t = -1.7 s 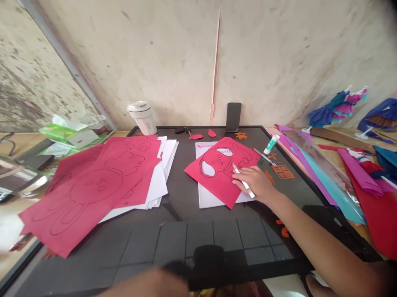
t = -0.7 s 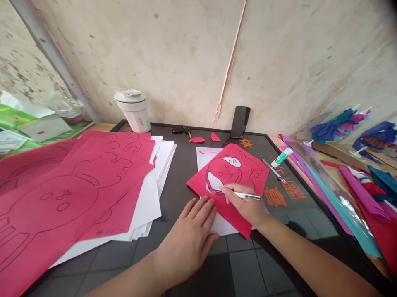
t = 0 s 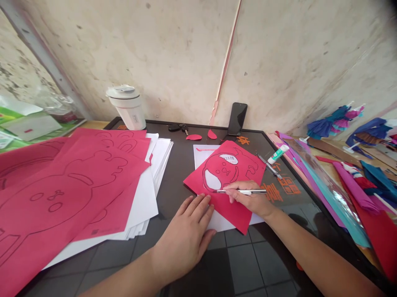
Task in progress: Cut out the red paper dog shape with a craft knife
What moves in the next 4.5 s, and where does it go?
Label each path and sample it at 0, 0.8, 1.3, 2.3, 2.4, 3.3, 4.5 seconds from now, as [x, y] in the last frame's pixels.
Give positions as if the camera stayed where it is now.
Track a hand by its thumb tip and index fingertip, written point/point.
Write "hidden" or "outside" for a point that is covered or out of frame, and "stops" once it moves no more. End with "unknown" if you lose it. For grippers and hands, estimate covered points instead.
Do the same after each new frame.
right hand: [226, 191]/[223, 194] [227, 199]/[221, 195] [228, 196]/[222, 193] [229, 193]/[226, 192] [228, 193]/[225, 192] [228, 194]/[225, 192] [231, 196]/[227, 191]

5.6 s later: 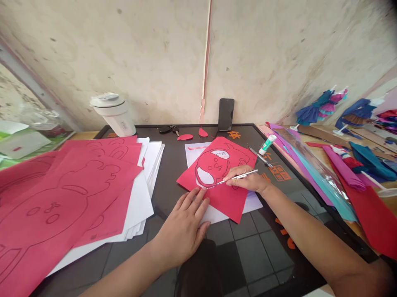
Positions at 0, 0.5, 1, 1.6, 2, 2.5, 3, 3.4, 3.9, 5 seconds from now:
silver craft knife: [238, 177] [241, 171] [243, 169] [235, 172] [236, 169] [241, 165] [252, 186] [253, 187] [253, 188] [254, 198]
left hand: [206, 220]/[210, 201] [205, 220]/[216, 195] [210, 222]/[212, 204] [224, 251]/[223, 218] [225, 258]/[228, 225] [240, 241]/[243, 215] [217, 201]/[221, 184] [216, 200]/[222, 187] [216, 200]/[224, 185] unknown
right hand: [227, 185]/[224, 182] [229, 173]/[227, 174] [231, 164]/[225, 161] [226, 173]/[223, 165] [227, 170]/[224, 163] [231, 162]/[224, 155] [237, 181]/[235, 186] [238, 182]/[237, 186] [239, 183]/[236, 188] [240, 190]/[238, 195]

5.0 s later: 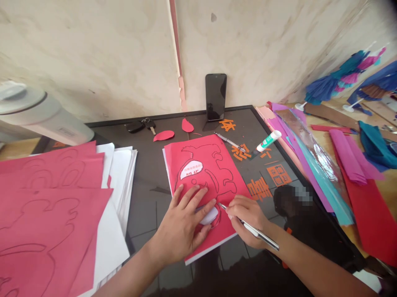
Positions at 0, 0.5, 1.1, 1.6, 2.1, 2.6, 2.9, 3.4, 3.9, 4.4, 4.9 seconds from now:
silver craft knife: [249, 227] [250, 230] [252, 235] [251, 226] [248, 224] [249, 230] [251, 235] [247, 226] [249, 234] [253, 230] [254, 218]
right hand: [233, 213]/[230, 223] [235, 216]/[233, 227] [237, 221]/[239, 232] [234, 212]/[229, 218] [231, 212]/[225, 215] [233, 216]/[227, 222] [233, 219]/[229, 227] [231, 214]/[226, 218] [233, 218]/[228, 225] [235, 218]/[231, 223] [236, 206]/[232, 210]

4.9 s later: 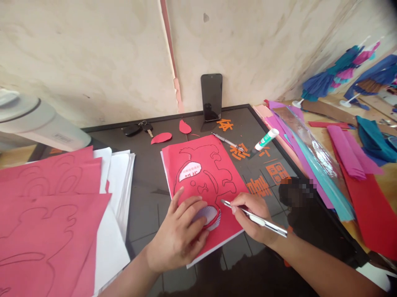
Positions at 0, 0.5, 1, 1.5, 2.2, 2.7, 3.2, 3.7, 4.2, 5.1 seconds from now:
red paper with dog outline: [207, 189] [207, 190] [200, 199] [202, 196] [204, 191] [206, 186] stops
silver craft knife: [254, 218] [253, 211] [248, 199] [251, 215] [239, 203] [239, 200] [241, 201] [239, 201] [238, 200] [240, 196]
left hand: [205, 226]/[208, 224] [208, 233]/[215, 214] [215, 252]/[219, 230] [214, 237]/[217, 213] [208, 236]/[210, 204] [203, 228]/[201, 199] [201, 224]/[203, 203] [200, 223]/[206, 207] [202, 230]/[212, 208] [201, 229]/[212, 207]
right hand: [236, 206]/[232, 211] [236, 197]/[228, 191] [234, 191]/[227, 181] [232, 206]/[226, 201] [223, 198]/[213, 193] [221, 207]/[219, 207] [224, 207]/[222, 210] [223, 207]/[220, 211] [222, 206]/[219, 210] [224, 202]/[221, 206]

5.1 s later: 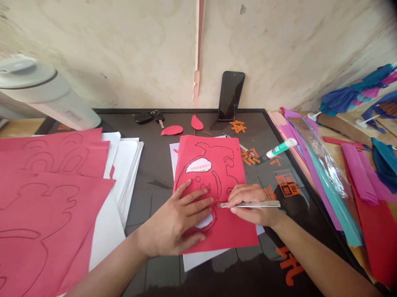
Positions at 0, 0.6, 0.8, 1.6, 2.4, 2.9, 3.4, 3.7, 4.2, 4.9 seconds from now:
silver craft knife: [249, 205] [252, 214] [252, 217] [258, 219] [261, 215] [261, 225] [265, 226] [267, 227] [270, 233] [253, 249]
right hand: [231, 208]/[228, 211] [234, 209]/[230, 214] [235, 212]/[229, 215] [239, 210]/[234, 215] [240, 209]/[238, 215] [242, 213]/[237, 217] [245, 213]/[240, 219] [248, 213]/[243, 219] [250, 215]/[244, 219] [242, 226]/[236, 224]

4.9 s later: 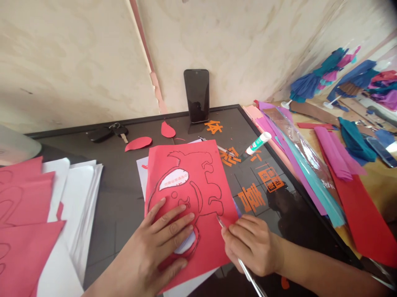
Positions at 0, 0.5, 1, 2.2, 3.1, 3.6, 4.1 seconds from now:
silver craft knife: [241, 262] [248, 260] [244, 260] [240, 235] [245, 229] [248, 226] [251, 229]
right hand: [228, 238]/[222, 236] [229, 237]/[226, 237] [226, 237]/[220, 235] [217, 227]/[210, 229] [223, 222]/[217, 226] [226, 221]/[220, 224] [230, 223]/[222, 226]

